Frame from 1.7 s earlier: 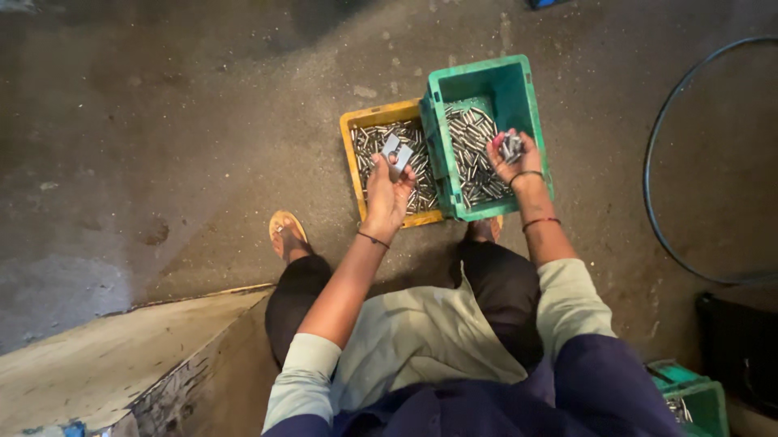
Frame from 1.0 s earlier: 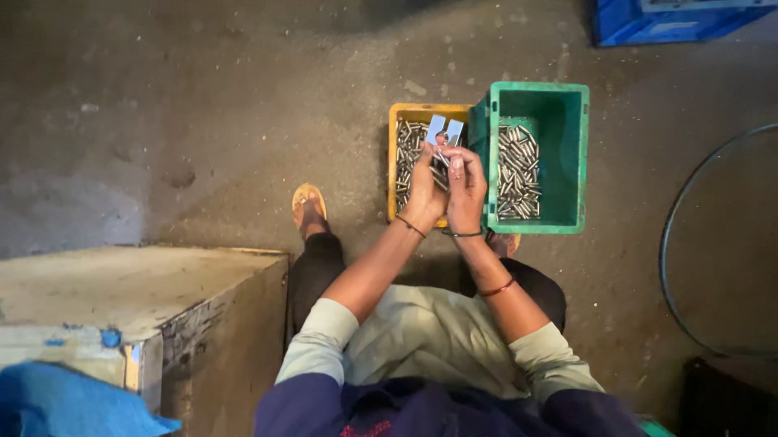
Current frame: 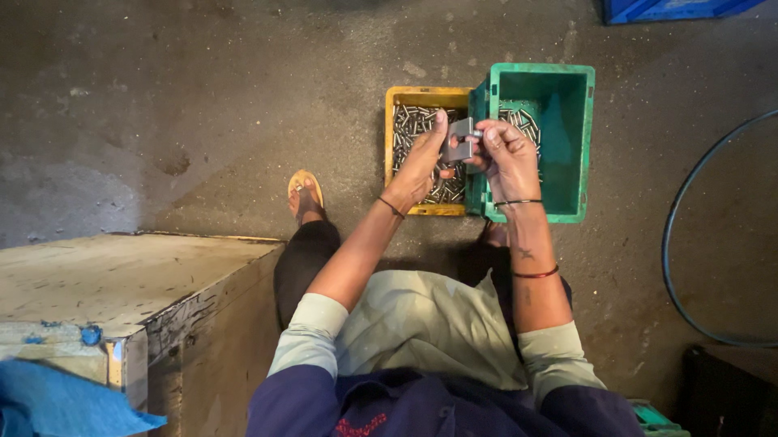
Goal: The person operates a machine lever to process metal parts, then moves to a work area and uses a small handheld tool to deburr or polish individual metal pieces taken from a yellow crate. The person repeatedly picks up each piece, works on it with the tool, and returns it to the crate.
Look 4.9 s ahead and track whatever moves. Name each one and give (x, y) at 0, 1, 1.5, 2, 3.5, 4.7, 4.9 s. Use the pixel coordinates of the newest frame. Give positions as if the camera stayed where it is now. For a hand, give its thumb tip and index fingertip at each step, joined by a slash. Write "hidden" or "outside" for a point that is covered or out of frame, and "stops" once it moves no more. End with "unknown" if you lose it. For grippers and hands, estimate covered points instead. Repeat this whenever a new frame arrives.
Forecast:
slotted metal gauge plate: (459, 140) (425, 121) (449, 144) (451, 149) (411, 131) (427, 149) (424, 151)
handful of steel pins: (435, 177) (429, 155) hidden hidden (421, 156) (421, 178) (418, 179)
left hand: (435, 113)/(452, 144) (399, 111)/(430, 127) (430, 115)/(448, 145) (437, 117)/(446, 148) (386, 119)/(425, 134) (406, 122)/(451, 132) (403, 122)/(441, 141)
right hand: (490, 131)/(481, 127) (436, 164)/(450, 158) (474, 142)/(463, 138) (466, 146)/(457, 146) (438, 154)/(440, 138) (439, 164)/(444, 151) (434, 173)/(443, 159)

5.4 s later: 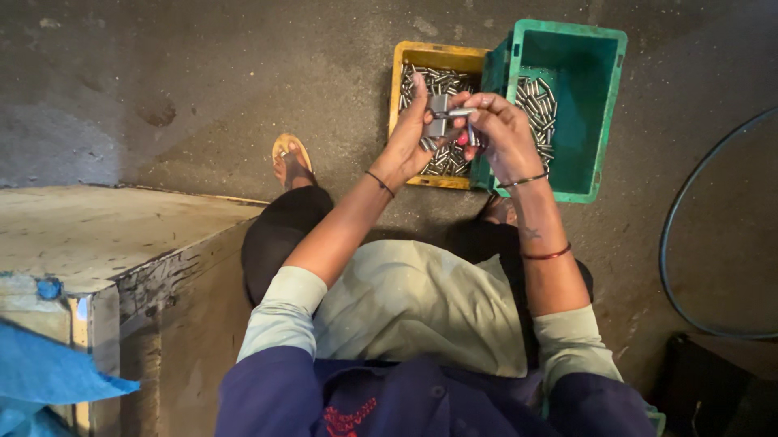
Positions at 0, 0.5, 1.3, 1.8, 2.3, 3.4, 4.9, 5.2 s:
left hand: (412, 76)/(458, 97) (412, 79)/(460, 99) (404, 73)/(462, 95) (423, 84)/(453, 100) (426, 86)/(441, 94) (420, 82)/(453, 93) (422, 85)/(448, 88) (425, 86)/(464, 93)
right hand: (469, 115)/(463, 109) (461, 120)/(453, 113) (444, 131)/(448, 127) (445, 128)/(442, 109) (458, 122)/(448, 118) (450, 124)/(447, 120) (448, 121)/(442, 111) (450, 126)/(447, 119)

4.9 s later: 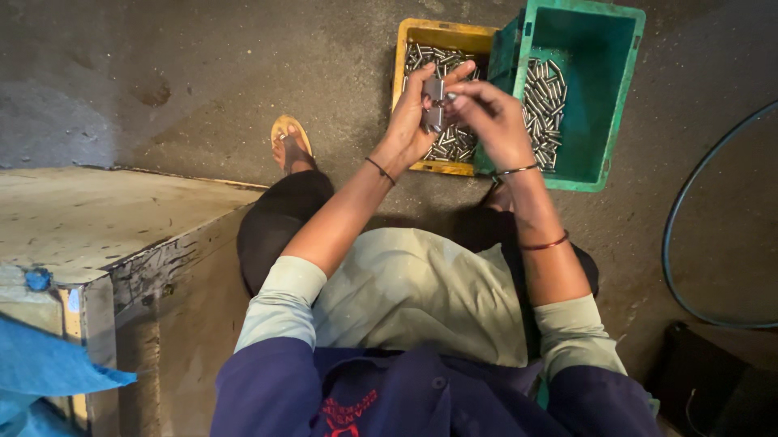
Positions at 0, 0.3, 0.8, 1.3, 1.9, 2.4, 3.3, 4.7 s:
left hand: (429, 66)/(456, 70) (432, 67)/(473, 75) (432, 67)/(472, 74) (432, 63)/(468, 74) (436, 66)/(472, 80) (430, 63)/(459, 72) (434, 67)/(466, 81) (431, 66)/(460, 78)
right hand: (455, 105)/(449, 95) (457, 111)/(454, 103) (452, 111)/(450, 103) (453, 110)/(455, 109) (454, 112)/(448, 105) (436, 130)/(443, 111) (453, 115)/(450, 105) (466, 102)/(453, 101)

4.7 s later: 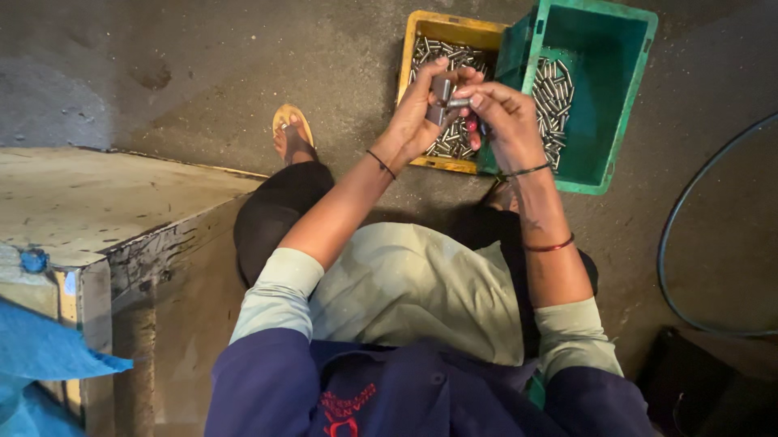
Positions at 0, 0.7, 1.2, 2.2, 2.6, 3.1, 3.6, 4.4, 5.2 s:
slotted metal gauge plate: (440, 101) (440, 100) (439, 95) (441, 102) (434, 91) (437, 61) (456, 76) (467, 74) (464, 72)
left hand: (440, 59)/(469, 73) (441, 59)/(464, 72) (438, 55)/(462, 68) (425, 51)/(438, 90) (413, 37)/(428, 77) (409, 47)/(425, 69) (443, 71)/(455, 75) (453, 81)/(465, 79) (450, 80)/(462, 78)
right hand: (474, 97)/(461, 96) (470, 96)/(455, 95) (494, 88)/(479, 92) (456, 104)/(450, 99) (472, 101)/(459, 107) (506, 94)/(505, 81) (535, 98)/(553, 82) (501, 166)/(512, 122) (507, 149)/(518, 141)

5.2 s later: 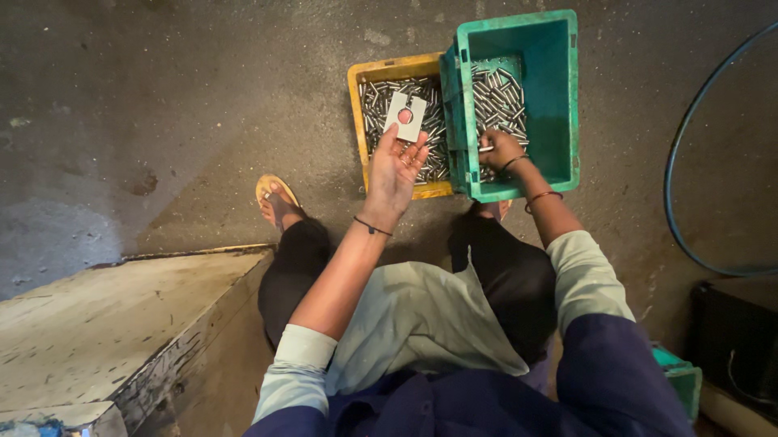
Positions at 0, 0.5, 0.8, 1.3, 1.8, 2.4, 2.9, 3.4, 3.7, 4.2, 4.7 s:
slotted metal gauge plate: (405, 117) (405, 117) (403, 119) (412, 113) (395, 104) (388, 98) (375, 104) (357, 107) (361, 112) (395, 145) (395, 153)
handful of steel pins: (489, 144) (545, 120) (512, 128) (515, 112) (422, 144) (394, 143) (385, 147) (368, 145) (363, 149) (383, 167) (382, 161)
left hand: (393, 129)/(406, 121) (393, 128)/(405, 118) (392, 127)/(405, 119) (397, 124)/(413, 115) (380, 123)/(398, 110) (375, 111)/(388, 102) (360, 118)/(374, 109) (340, 118)/(358, 110) (338, 118)/(361, 121) (367, 118)/(391, 148) (369, 124)/(400, 148)
right hand: (477, 160)/(486, 149) (562, 104)/(560, 101) (524, 99)/(516, 108) (535, 77)/(525, 92) (455, 116)/(433, 128) (427, 124)/(420, 127) (390, 173)/(405, 163) (409, 194)/(408, 191) (409, 222)/(404, 204) (423, 147)/(410, 135) (409, 152)/(400, 144)

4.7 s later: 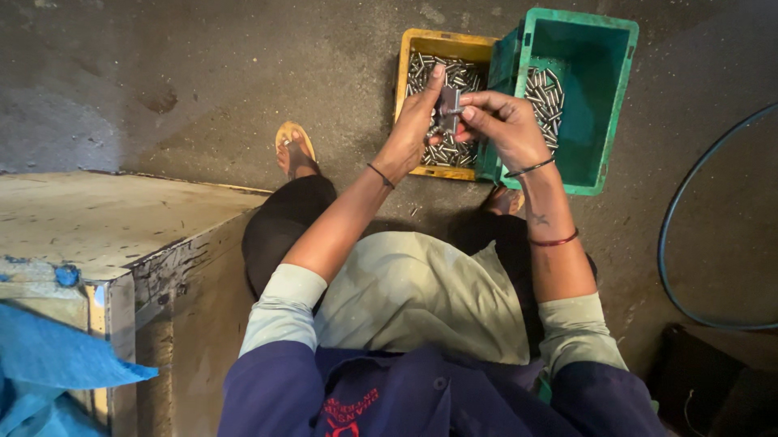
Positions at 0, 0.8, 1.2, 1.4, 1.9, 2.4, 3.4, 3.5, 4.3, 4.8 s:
slotted metal gauge plate: (450, 110) (423, 78) (427, 82) (432, 82) (434, 80) (439, 94) (458, 108) (461, 111) (430, 77) (425, 72)
handful of steel pins: (430, 120) (427, 113) (427, 109) (427, 111) (426, 112) (433, 122) (442, 123) (442, 125) (426, 115) (421, 106)
single steel pin: hidden hidden hidden (440, 109) (450, 109) (477, 103) (475, 107) (469, 111) hidden hidden
left hand: (435, 73)/(454, 108) (395, 72)/(425, 88) (400, 74)/(424, 84) (402, 76)/(427, 83) (402, 69)/(430, 81) (422, 67)/(442, 94) (444, 74)/(452, 107) (446, 75)/(453, 109) (405, 70)/(431, 86) (399, 67)/(427, 77)
right hand: (467, 110)/(457, 102) (426, 125)/(449, 102) (431, 123)/(446, 104) (442, 115)/(450, 99) (448, 120)/(456, 104) (478, 107)/(483, 97) (478, 114)/(475, 104) (476, 113)/(471, 104) (438, 135)/(444, 114) (446, 124)/(449, 108)

